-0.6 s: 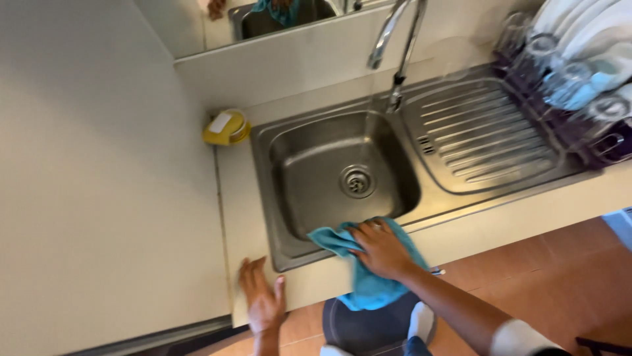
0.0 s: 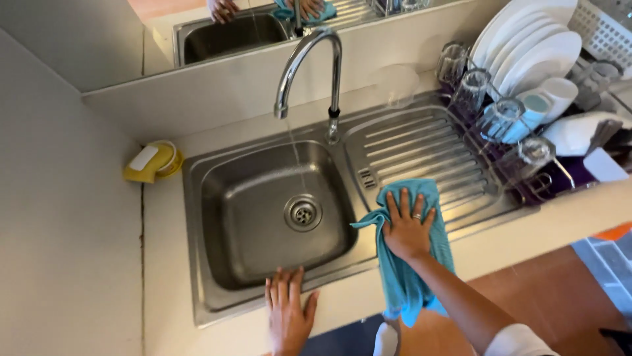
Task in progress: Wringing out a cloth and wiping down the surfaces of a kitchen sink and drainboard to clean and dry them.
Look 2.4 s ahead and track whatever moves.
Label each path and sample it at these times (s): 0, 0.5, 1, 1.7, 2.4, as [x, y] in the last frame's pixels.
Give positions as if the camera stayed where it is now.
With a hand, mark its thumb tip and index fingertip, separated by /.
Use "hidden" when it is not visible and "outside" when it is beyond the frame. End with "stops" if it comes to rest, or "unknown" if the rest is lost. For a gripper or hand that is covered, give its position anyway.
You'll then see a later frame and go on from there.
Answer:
blue cleaning cloth: [413, 249] [397, 210] [410, 218] [272, 314] [193, 225]
left hand: [313, 293]/[296, 271] [317, 287]/[294, 267] [315, 291]/[293, 274] [166, 293]/[158, 279] [145, 309]/[142, 283]
right hand: [383, 221]/[389, 194] [368, 159]/[372, 137] [383, 201]/[382, 169] [265, 320]/[257, 296] [187, 216]/[212, 186]

